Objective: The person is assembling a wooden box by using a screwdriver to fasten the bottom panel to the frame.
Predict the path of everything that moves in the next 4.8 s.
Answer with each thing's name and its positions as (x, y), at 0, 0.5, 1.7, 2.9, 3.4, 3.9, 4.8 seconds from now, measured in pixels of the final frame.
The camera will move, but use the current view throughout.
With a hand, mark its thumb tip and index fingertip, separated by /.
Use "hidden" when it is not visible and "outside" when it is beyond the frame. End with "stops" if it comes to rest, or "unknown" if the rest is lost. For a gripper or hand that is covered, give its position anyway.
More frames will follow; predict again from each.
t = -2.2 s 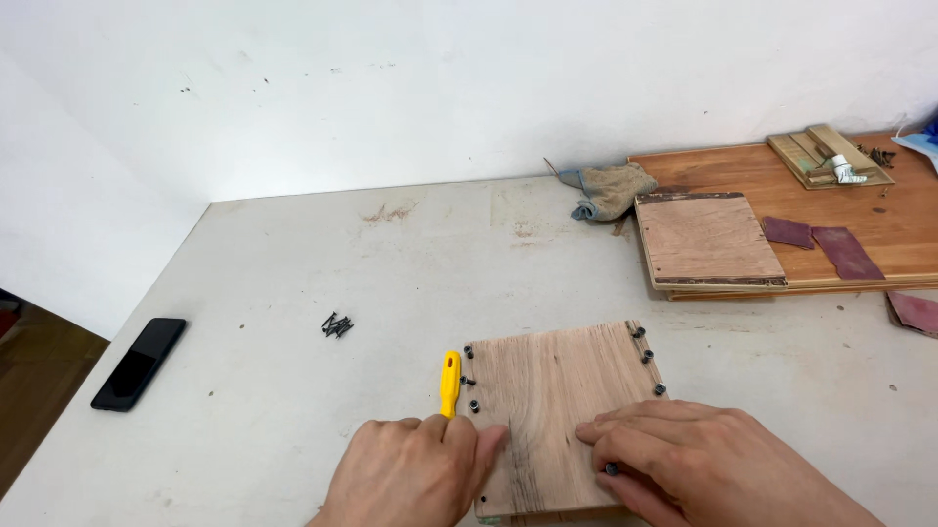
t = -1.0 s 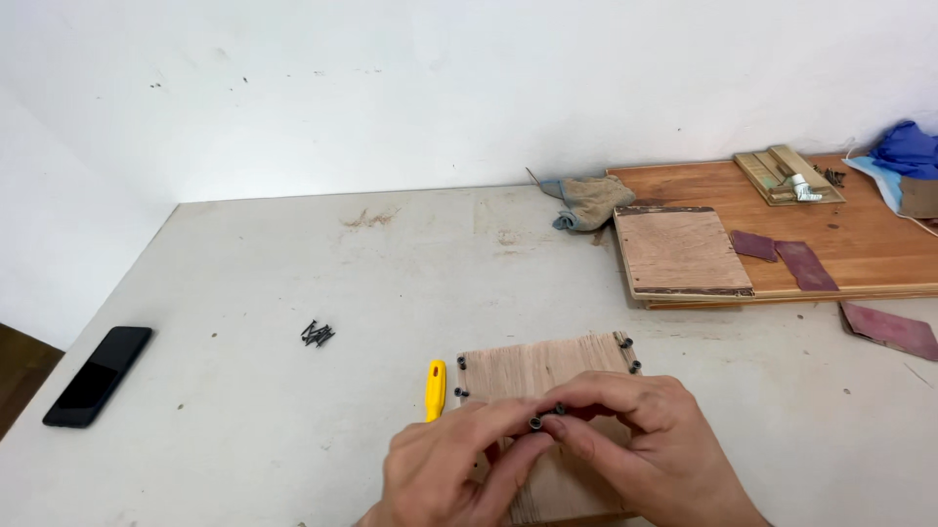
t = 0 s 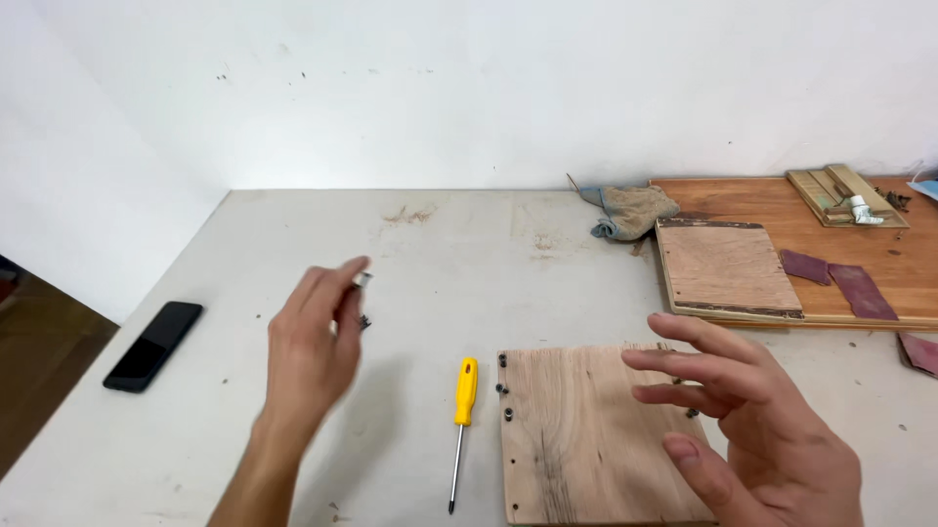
black screw: (501, 389) (501, 389) (354, 279) hidden hidden hidden hidden
black screw: (503, 360) (503, 360) (503, 360) (503, 360) (395, 332) (333, 316) hidden
left hand: (354, 293)/(369, 270) (334, 316)/(344, 304) (349, 287)/(361, 287) (516, 359)/(478, 361) (500, 335)/(474, 353) (314, 322)/(332, 321) (522, 418)/(486, 417)
right hand: (668, 425)/(671, 356) (674, 397)/(660, 345) (604, 438)/(591, 404) (596, 446)/(590, 408) (597, 444)/(592, 409) (591, 440)/(589, 415) (592, 449)/(589, 418)

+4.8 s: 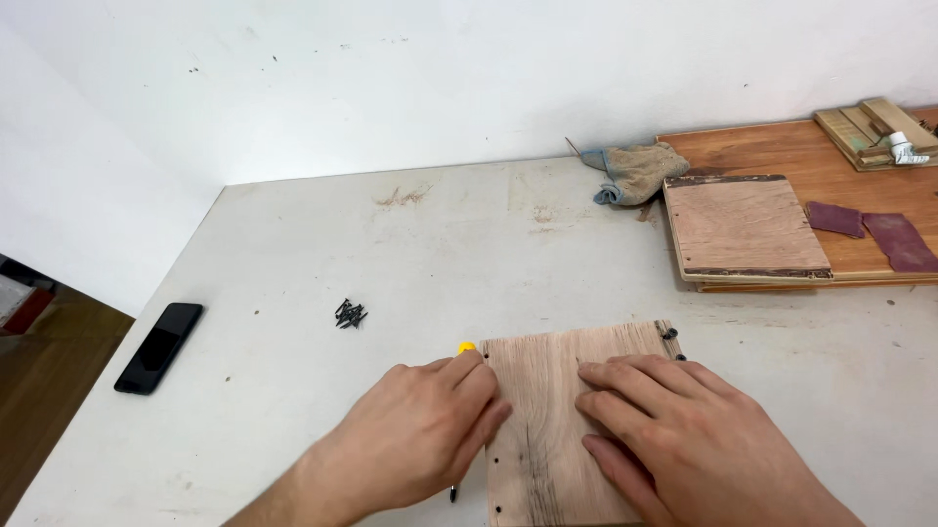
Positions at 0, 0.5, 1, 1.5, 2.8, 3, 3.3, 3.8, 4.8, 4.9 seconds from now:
black screw: (490, 409) (490, 409) (385, 325) hidden hidden hidden hidden hidden hidden hidden
black screw: (670, 334) (670, 334) (670, 334) (670, 334) (670, 334) (670, 334) (679, 334) hidden hidden (531, 269)
left hand: (510, 413)/(472, 414) (503, 421)/(468, 419) (380, 335)/(367, 360) (321, 321)/(331, 327) (456, 309)/(464, 304) (642, 336)/(666, 320) (683, 331)/(687, 335) (681, 334)/(655, 330) (676, 304)/(624, 310) (531, 273)/(531, 270)
right hand: (588, 443)/(586, 408) (585, 445)/(585, 411) (589, 447)/(585, 403) (731, 415)/(707, 355) (694, 415)/(665, 302) (681, 428)/(633, 312) (680, 425)/(625, 332) (685, 422)/(634, 345) (676, 423)/(626, 304) (679, 422)/(624, 328)

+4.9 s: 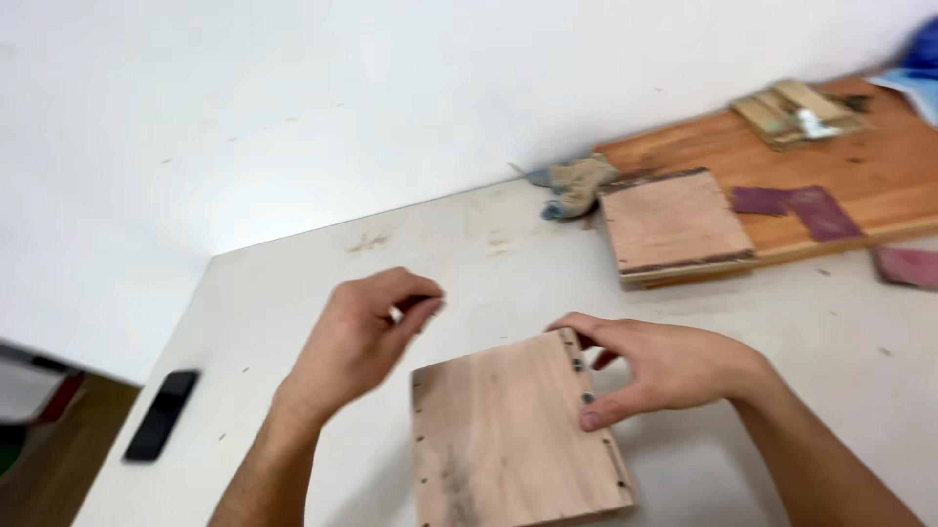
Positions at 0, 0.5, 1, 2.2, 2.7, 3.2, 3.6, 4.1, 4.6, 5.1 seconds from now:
black screw: (441, 302) (319, 352) hidden hidden hidden hidden hidden hidden hidden hidden
black screw: (577, 365) (577, 365) (577, 365) hidden hidden hidden hidden (298, 326) hidden hidden
left hand: (435, 306)/(438, 303) (310, 356)/(315, 356) (476, 363)/(494, 345) (561, 381)/(569, 358) (585, 364)/(553, 363) (569, 354)/(536, 379) (565, 369)/(551, 363) (296, 330)/(308, 337) (306, 357)/(319, 348) (569, 444)/(581, 417)
right hand: (576, 424)/(537, 342) (571, 425)/(527, 352) (570, 426)/(530, 350) (578, 423)/(544, 368) (583, 428)/(552, 362) (579, 426)/(541, 359) (577, 424)/(545, 363) (573, 421)/(534, 362) (574, 417)/(536, 355) (599, 446)/(541, 337)

